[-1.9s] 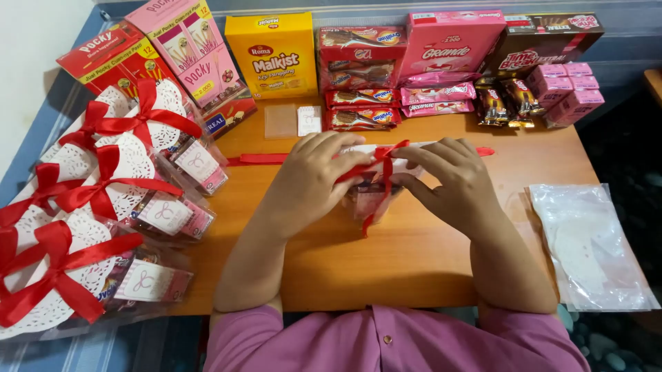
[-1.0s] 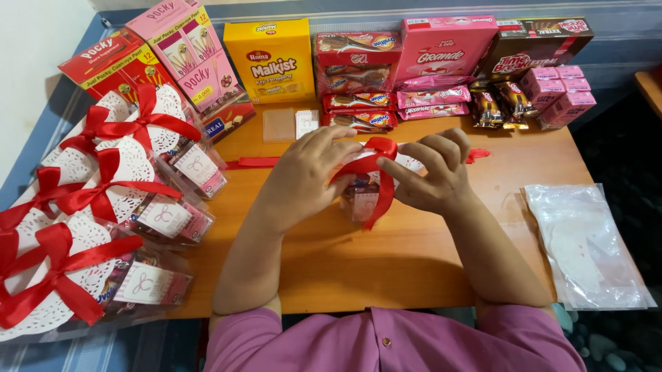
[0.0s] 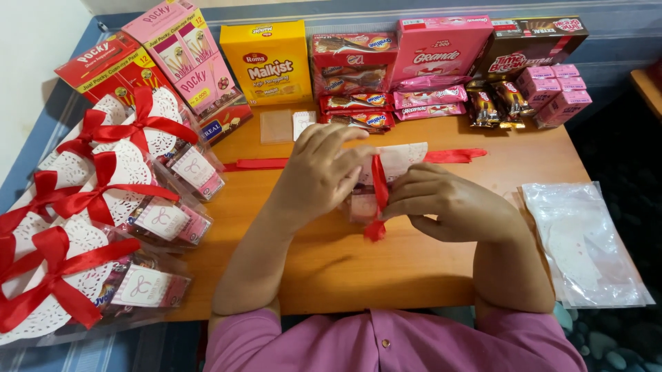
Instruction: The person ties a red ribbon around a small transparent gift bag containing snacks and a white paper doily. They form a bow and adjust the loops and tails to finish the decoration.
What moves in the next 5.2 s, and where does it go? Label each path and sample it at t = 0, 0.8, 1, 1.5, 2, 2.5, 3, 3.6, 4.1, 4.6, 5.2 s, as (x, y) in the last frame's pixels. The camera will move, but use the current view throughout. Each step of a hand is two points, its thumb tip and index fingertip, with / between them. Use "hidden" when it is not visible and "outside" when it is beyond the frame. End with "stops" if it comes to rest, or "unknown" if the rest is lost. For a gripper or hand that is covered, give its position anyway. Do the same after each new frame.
red satin ribbon: (380, 184) (371, 179) (372, 179) (376, 181) (376, 181) (379, 170) (379, 169) (378, 169) (380, 171) (379, 172) (378, 165)
left hand: (362, 165)/(373, 149) (367, 155)/(375, 148) (366, 152)/(369, 144) (363, 150)/(366, 142) (378, 153)/(371, 152) (370, 154)/(364, 152) (369, 151)/(367, 151) (374, 157)/(369, 151) (375, 153)/(369, 150) (373, 154)/(367, 154) (364, 152)/(358, 153)
right hand: (401, 207)/(383, 215) (383, 151)/(387, 148) (383, 151)/(388, 148) (387, 150)/(391, 144) (384, 153)/(389, 149) (390, 149)/(392, 148) (389, 149)/(393, 148) (385, 152)/(389, 152) (383, 149)/(386, 148) (388, 150)/(394, 157) (399, 150)/(408, 151)

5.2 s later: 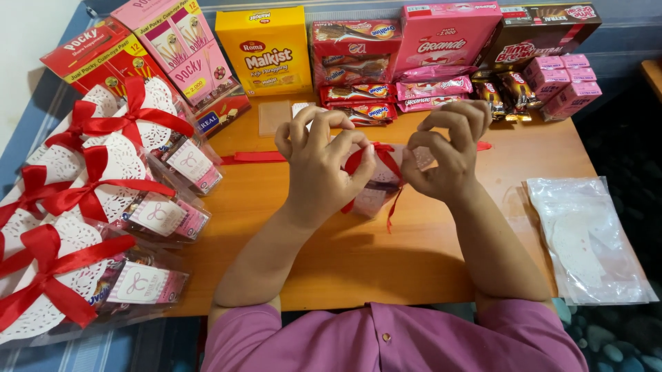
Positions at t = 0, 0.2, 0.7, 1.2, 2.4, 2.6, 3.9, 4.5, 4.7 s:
clear snack gift bag with white doily: (376, 183) (374, 186) (374, 183) (372, 181) (369, 182) (373, 181) (370, 175) stops
red satin ribbon: (381, 160) (379, 161) (384, 167) (384, 167) (377, 174) (381, 172) (374, 163) stops
left hand: (367, 146)/(361, 147) (375, 150)/(364, 154) (370, 164)/(362, 165) (363, 162)/(360, 160) (363, 167)/(368, 147) (360, 164)/(370, 148) (359, 125)/(362, 117) (353, 134)/(361, 111) (363, 141)/(363, 107)
right hand: (403, 144)/(412, 145) (389, 147)/(396, 151) (384, 150)/(391, 153) (385, 150)/(390, 157) (407, 119)/(398, 125) (378, 140)/(374, 144) (381, 117)/(372, 102) (378, 108)/(370, 99) (378, 112)/(370, 103)

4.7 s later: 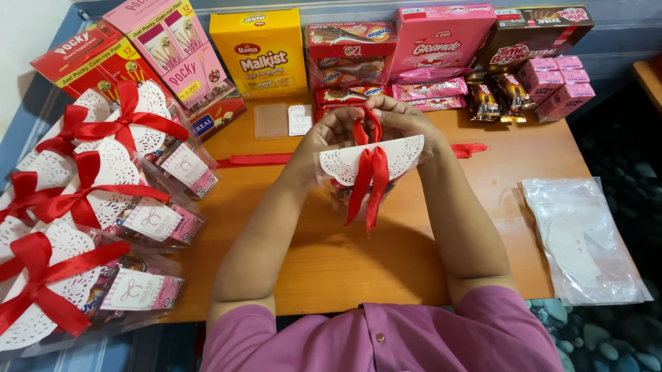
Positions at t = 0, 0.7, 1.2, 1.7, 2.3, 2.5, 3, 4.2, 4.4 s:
left hand: (359, 145)/(360, 110) (349, 123)/(362, 100) (349, 122)/(360, 99) (351, 126)/(360, 105) (343, 127)/(372, 126) (338, 146)/(357, 123) (357, 161)/(355, 141) (370, 169)/(353, 160) (367, 167)/(357, 165)
right hand: (375, 115)/(366, 106) (383, 159)/(398, 156) (393, 171)/(399, 174) (395, 173)/(389, 182) (415, 202)/(383, 199) (414, 202)/(383, 201) (414, 219)/(389, 213) (390, 161)/(390, 132) (388, 158)/(387, 132)

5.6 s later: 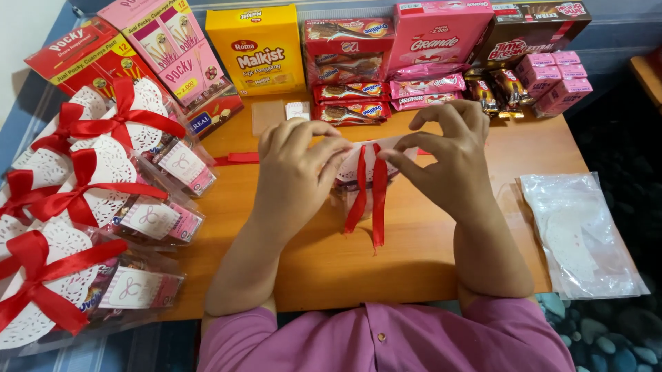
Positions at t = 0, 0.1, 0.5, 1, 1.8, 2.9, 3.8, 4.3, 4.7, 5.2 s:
left hand: (348, 151)/(347, 147) (349, 151)/(353, 148) (358, 149)/(358, 155) (358, 162)/(357, 150) (358, 164)/(362, 154) (349, 167)/(365, 160) (367, 186)/(365, 185) (366, 201)/(361, 197) (360, 195)/(353, 191) (359, 201)/(358, 195)
right hand: (384, 148)/(401, 148) (382, 151)/(395, 149) (396, 116)/(393, 108) (367, 148)/(366, 147) (366, 146)/(366, 121) (397, 91)/(361, 129) (381, 169)/(388, 165) (378, 177)/(392, 168) (372, 177)/(389, 171) (375, 174)/(393, 166)

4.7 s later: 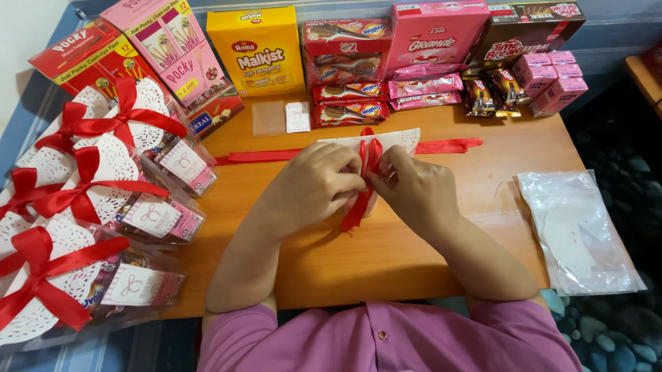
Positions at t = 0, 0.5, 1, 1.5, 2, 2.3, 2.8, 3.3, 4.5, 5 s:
red satin ribbon: (369, 165) (370, 167) (371, 179) (379, 174) (374, 176) (372, 180) (377, 168) (376, 161) (371, 144) (373, 148)
left hand: (361, 192)/(354, 188) (360, 198)/(359, 192) (358, 203)/(361, 194) (357, 183)/(361, 179) (377, 177)/(367, 170) (373, 171)/(359, 175) (368, 169)/(377, 141) (355, 176)/(373, 142) (302, 158)/(284, 162) (308, 197)/(293, 189)
right hand: (372, 175)/(390, 168) (376, 172)/(393, 163) (383, 193)/(387, 175) (405, 185)/(416, 161) (382, 197)/(382, 184) (374, 186)/(379, 164) (392, 162)/(386, 159) (383, 164)/(397, 155) (464, 130)/(456, 130) (457, 163)/(454, 166)

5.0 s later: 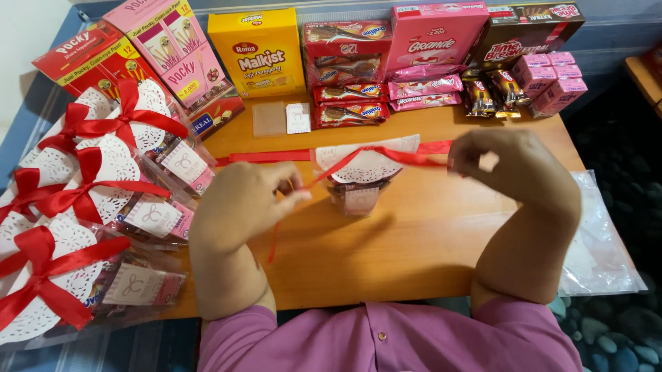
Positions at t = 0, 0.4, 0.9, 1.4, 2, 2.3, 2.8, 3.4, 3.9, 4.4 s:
red satin ribbon: (372, 148) (377, 155) (371, 160) (369, 155) (371, 150) (369, 165) (378, 157) (384, 160) (388, 156) (386, 147)
left hand: (309, 196)/(293, 189) (348, 169)/(332, 156) (360, 170)/(350, 170) (357, 171)/(348, 168) (350, 179)/(345, 173) (364, 180)/(364, 176) (379, 168)/(366, 167) (372, 152)/(372, 153) (370, 143)/(371, 141) (363, 134)/(363, 133)
right hand: (456, 163)/(453, 166) (407, 168)/(413, 152) (387, 164)/(390, 160) (379, 162)/(390, 153) (390, 188)/(399, 166) (381, 172)/(380, 155) (397, 172)/(400, 148) (410, 201)/(401, 186) (385, 160)/(382, 149) (398, 149)/(397, 152)

